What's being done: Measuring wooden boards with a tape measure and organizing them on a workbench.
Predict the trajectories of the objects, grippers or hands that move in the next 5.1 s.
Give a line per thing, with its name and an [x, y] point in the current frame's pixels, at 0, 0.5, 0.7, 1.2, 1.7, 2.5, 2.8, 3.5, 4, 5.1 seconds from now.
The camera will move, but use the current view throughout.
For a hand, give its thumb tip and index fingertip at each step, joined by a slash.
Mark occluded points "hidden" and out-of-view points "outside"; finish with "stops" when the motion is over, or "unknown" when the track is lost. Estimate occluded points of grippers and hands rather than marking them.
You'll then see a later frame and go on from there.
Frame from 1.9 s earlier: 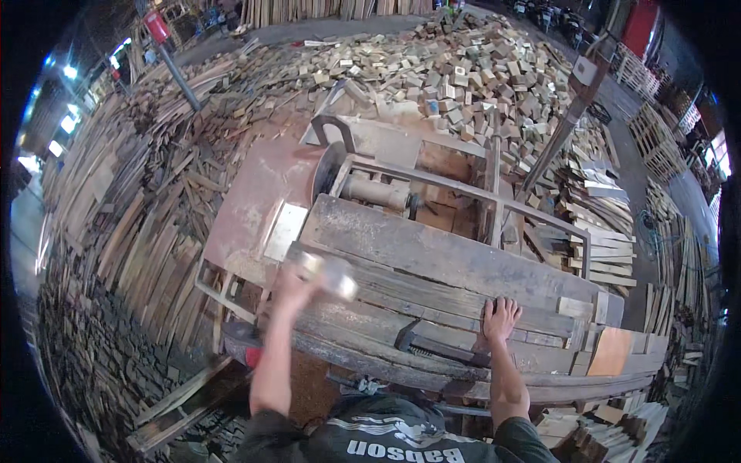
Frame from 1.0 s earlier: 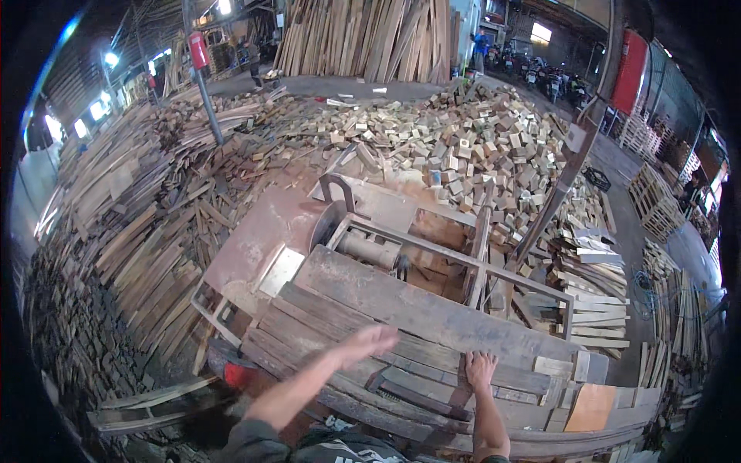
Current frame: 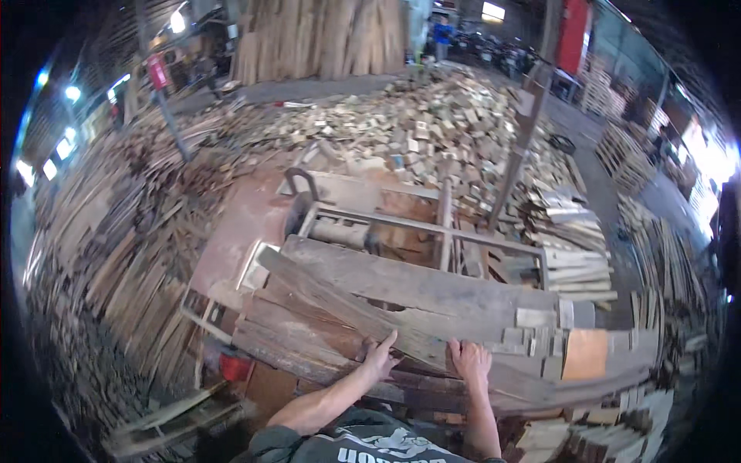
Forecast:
weathered grey-brown plank: [399, 333] [457, 268] [494, 289] [572, 255] [582, 154] hidden hidden hidden hidden hidden
left hand: [394, 330]/[394, 331] [455, 267]/[453, 266] [490, 276]/[487, 280] [541, 232]/[542, 236] [347, 366]/[353, 362] [286, 421]/[284, 420] [314, 460]/[307, 455] outside [236, 457]/[243, 456] [121, 442]/[111, 454]
right hand: [452, 340]/[462, 349] [453, 424]/[468, 403] [446, 429]/[454, 420] [491, 355]/[500, 349] [521, 222]/[526, 219] [334, 354]/[333, 355] [290, 412]/[291, 412] [249, 440]/[250, 436] [217, 409]/[219, 406] [164, 392]/[167, 390]

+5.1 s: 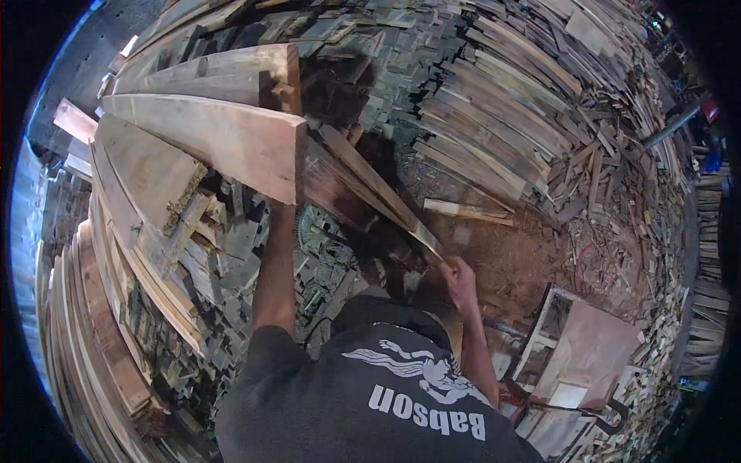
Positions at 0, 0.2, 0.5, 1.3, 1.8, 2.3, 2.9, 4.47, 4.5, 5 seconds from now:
pair of yellow pine boards: [370, 191] [363, 193] [387, 215] [492, 286] [514, 319] [455, 312] [432, 398] [505, 439] stops
left hand: [309, 159]/[268, 139] [313, 169]/[280, 149] [390, 238]/[365, 206] [404, 334]/[404, 310] [429, 376]/[424, 364] [501, 355]/[503, 331] [518, 380]/[537, 357] outside outside outside
right hand: [444, 265]/[445, 264] [434, 286]/[435, 282] [414, 295]/[448, 253] [459, 336]/[503, 311] [457, 445]/[542, 434] outside outside outside outside outside

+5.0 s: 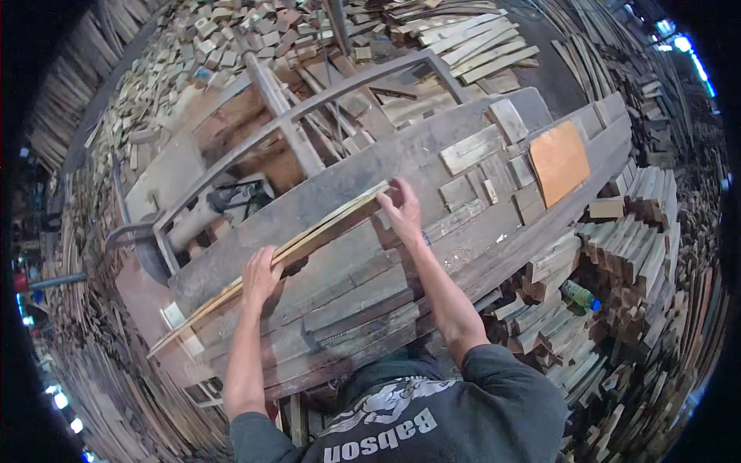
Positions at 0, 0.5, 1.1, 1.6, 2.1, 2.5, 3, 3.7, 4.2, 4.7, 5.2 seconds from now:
pair of yellow pine boards: [278, 257] [276, 257] [271, 262] [268, 263] [329, 246] [347, 245] [338, 253] [307, 274] [317, 264] [308, 267] [290, 279]
sliding wooden saw table: [365, 249] [365, 249] [365, 249] [365, 249] [365, 249] [365, 249] [365, 249] [365, 249] [365, 249] [365, 249] [315, 273]
left hand: [280, 262]/[275, 250] [275, 268]/[261, 260] [268, 273]/[257, 263] [267, 271]/[259, 262] [315, 267]/[312, 252] [355, 259]/[348, 241] [250, 262]/[247, 258] [246, 296]/[244, 294] [252, 298]/[245, 292] [255, 292]/[247, 286] [264, 293]/[246, 289]
right hand: [381, 194]/[395, 179] [370, 198]/[380, 187] [371, 197]/[380, 188] [375, 193]/[383, 185] [303, 244]/[320, 235] [337, 231]/[355, 227] [345, 232]/[355, 230] [360, 220]/[373, 216] [366, 217]/[375, 214] [364, 228]/[369, 216] [379, 225]/[385, 206]

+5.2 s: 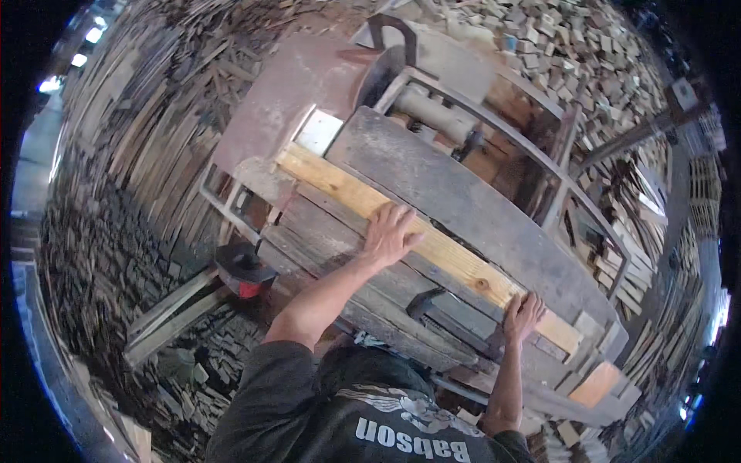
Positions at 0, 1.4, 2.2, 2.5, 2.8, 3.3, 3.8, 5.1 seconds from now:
sliding wooden saw table: [438, 260] [442, 235] [445, 230] stops

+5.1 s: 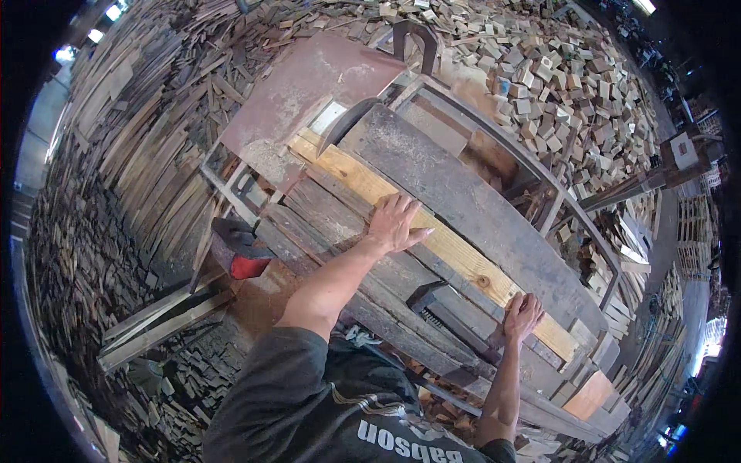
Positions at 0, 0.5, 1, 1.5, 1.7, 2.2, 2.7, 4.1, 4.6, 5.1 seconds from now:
pair of yellow pine boards: [445, 240] [443, 240] [445, 236] [448, 248] [448, 251] [444, 259] [444, 259] [444, 259] [444, 259] [477, 271]
small yellow pine offcut: hidden hidden [307, 145] [307, 145] [307, 145] [307, 145] [309, 163] outside hidden hidden
sliding wooden saw table: [445, 249] [443, 249] [444, 245] [447, 256] [447, 258] [441, 262] [461, 274] stops
left hand: [428, 231]/[418, 202] [428, 231]/[418, 202] [427, 229]/[418, 201] [425, 230]/[416, 201] [424, 231]/[416, 202] [305, 172]/[313, 146] [300, 170]/[320, 152] outside [442, 311]/[444, 291] [480, 272]/[477, 274]
right hand: [520, 296]/[526, 298] [521, 295]/[526, 299] [520, 294]/[526, 297] [518, 295]/[524, 298] [518, 297]/[525, 299] [520, 302]/[527, 302] [521, 309]/[531, 308] [511, 294]/[519, 296] [516, 294]/[520, 299] [541, 295]/[546, 304]

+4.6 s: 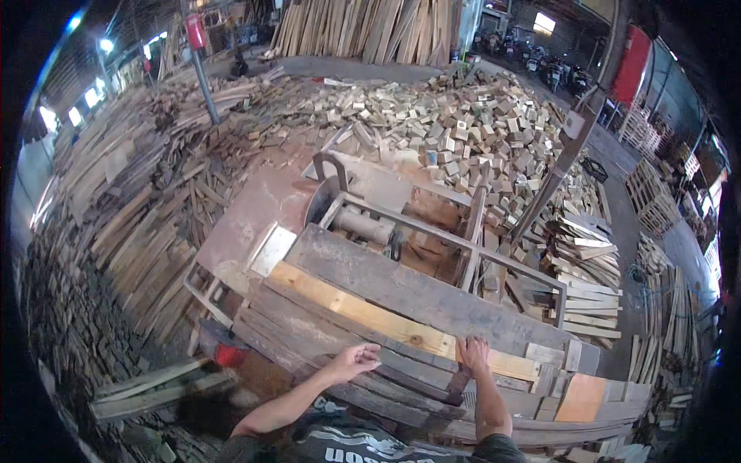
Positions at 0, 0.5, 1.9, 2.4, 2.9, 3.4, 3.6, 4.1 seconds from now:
pair of yellow pine boards: [399, 328] [419, 331] [629, 220] hidden hidden hidden hidden hidden
left hand: [379, 365]/[381, 351] [409, 331]/[410, 333] [490, 295]/[489, 286] [329, 352]/[328, 347] [289, 390]/[288, 385] outside outside [278, 460]/[282, 460]
right hand: [461, 341]/[467, 344] [464, 336]/[476, 342] [618, 245]/[599, 252] [472, 330]/[467, 330] [359, 357]/[358, 351] [326, 414]/[328, 405] [330, 417]/[339, 413] [282, 411]/[296, 407]

